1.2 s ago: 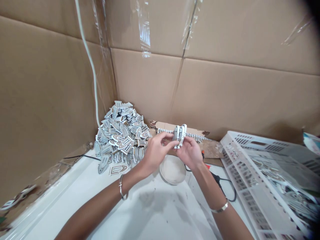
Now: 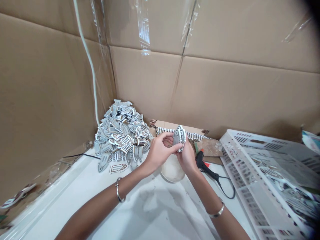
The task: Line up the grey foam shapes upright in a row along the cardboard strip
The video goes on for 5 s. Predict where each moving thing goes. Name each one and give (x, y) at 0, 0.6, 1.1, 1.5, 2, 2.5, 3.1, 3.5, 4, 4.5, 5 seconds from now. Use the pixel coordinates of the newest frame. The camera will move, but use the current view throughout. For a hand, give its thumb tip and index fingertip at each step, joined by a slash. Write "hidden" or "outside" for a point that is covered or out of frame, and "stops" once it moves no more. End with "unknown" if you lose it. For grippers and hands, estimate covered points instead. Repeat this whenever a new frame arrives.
bunch of grey and white foam shapes: (179, 137) (181, 136) (178, 130) (176, 129) (174, 130) stops
left hand: (181, 145)/(175, 136) (183, 146)/(179, 135) (180, 140)/(174, 131) (179, 138)/(173, 129) (178, 137)/(171, 130) (176, 136)/(171, 128) (179, 139)/(171, 128) (178, 138)/(171, 128) (178, 138)/(170, 127) stops
right hand: (184, 132)/(173, 135) (189, 134)/(181, 133) (183, 134)/(183, 125) (181, 137)/(182, 125) (181, 138)/(179, 124) (178, 137)/(175, 128) (180, 135)/(177, 126) (180, 136)/(177, 126) (180, 134)/(177, 126) (178, 136)/(171, 127) (179, 134)/(175, 125)

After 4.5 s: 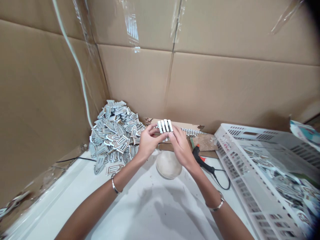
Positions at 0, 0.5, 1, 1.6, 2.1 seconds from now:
right hand: (171, 133)/(165, 124) (173, 131)/(169, 122) (172, 131)/(169, 123) (170, 135)/(168, 126) (168, 140)/(170, 130)

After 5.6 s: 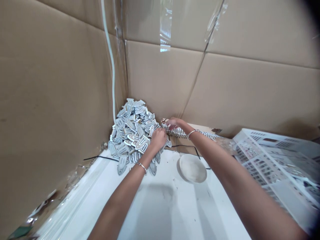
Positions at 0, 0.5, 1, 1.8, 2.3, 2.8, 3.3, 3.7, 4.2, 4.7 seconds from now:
pair of grey foam shapes: hidden hidden hidden hidden hidden hidden (152, 165) (154, 159) (180, 165) (196, 139)
left hand: (163, 134)/(164, 132) (163, 128)/(164, 129) (163, 127)/(165, 124) (161, 138)/(162, 125) (167, 163)/(170, 153) (157, 172)/(160, 164) (153, 159)/(150, 157) (153, 157)/(150, 159) (177, 165)/(169, 157) (164, 155)/(158, 153)

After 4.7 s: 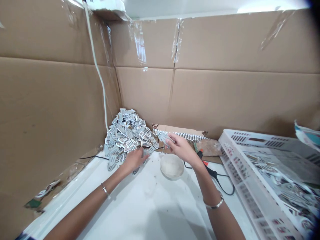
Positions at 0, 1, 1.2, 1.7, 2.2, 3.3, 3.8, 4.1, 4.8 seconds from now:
pair of grey foam shapes: (163, 137) (158, 140) (157, 138) (157, 136) (154, 137) (153, 135) (155, 137) stops
left hand: (147, 154)/(143, 153) (156, 135)/(158, 137) (154, 133)/(157, 136) (151, 133)/(152, 136) (151, 129)/(151, 136) (152, 131)/(154, 134) (153, 133)/(156, 133) (157, 138)/(156, 141) (160, 142)/(157, 143)
right hand: (166, 140)/(166, 143) (163, 139)/(163, 137) (163, 136)/(164, 135) (166, 137)/(165, 135) (159, 141)/(153, 134) (155, 141)/(154, 132) (155, 141)/(156, 136) (153, 142)/(156, 136) (151, 148)/(155, 141)

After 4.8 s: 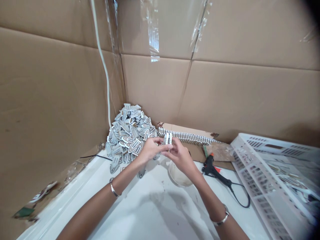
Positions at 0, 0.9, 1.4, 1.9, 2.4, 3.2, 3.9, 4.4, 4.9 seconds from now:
pair of grey foam shapes: (168, 139) (154, 183) stops
grey pointed foam shape: hidden hidden hidden hidden (136, 139) (152, 166) (154, 166) (153, 172) (152, 179)
left hand: (173, 147)/(168, 146) (148, 188)/(148, 181) (150, 186)/(148, 181) (149, 163)/(144, 158) (141, 142)/(137, 139) (150, 173)/(155, 163) (152, 168)/(152, 167) unknown
right hand: (162, 152)/(167, 144) (184, 148)/(188, 126) (188, 149)/(191, 125) (192, 149)/(194, 125) (194, 151)/(193, 127) (192, 152)/(189, 129) (194, 152)/(188, 131) (196, 154)/(188, 132) (196, 154)/(188, 133)

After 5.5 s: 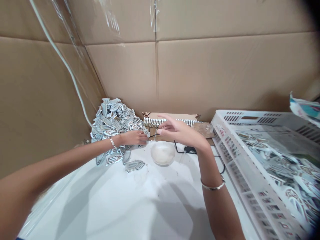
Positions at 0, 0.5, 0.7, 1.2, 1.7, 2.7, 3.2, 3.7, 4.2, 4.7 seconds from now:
grey pointed foam shape: (142, 143) (136, 152) (133, 161) (134, 163) (134, 163) (134, 163) hidden hidden hidden hidden
grey pointed foam shape: (146, 132) (146, 132) (146, 132) (146, 132) (147, 132) (133, 148) (131, 161) (132, 162) stops
left hand: (141, 142)/(146, 148) (138, 157)/(138, 151) (134, 167)/(134, 160) (137, 169)/(134, 162) (142, 135)/(146, 135) (133, 153)/(135, 146) (131, 165)/(134, 161) (133, 165)/(133, 161) (138, 138)/(137, 136) (140, 136)/(140, 137)
right hand: (159, 131)/(155, 115) (162, 129)/(157, 115) (160, 131)/(155, 116) (159, 132)/(154, 118) (163, 130)/(157, 117) (164, 128)/(159, 116) (159, 131)/(155, 118) (162, 130)/(157, 118) (164, 130)/(158, 117) (167, 128)/(160, 116)

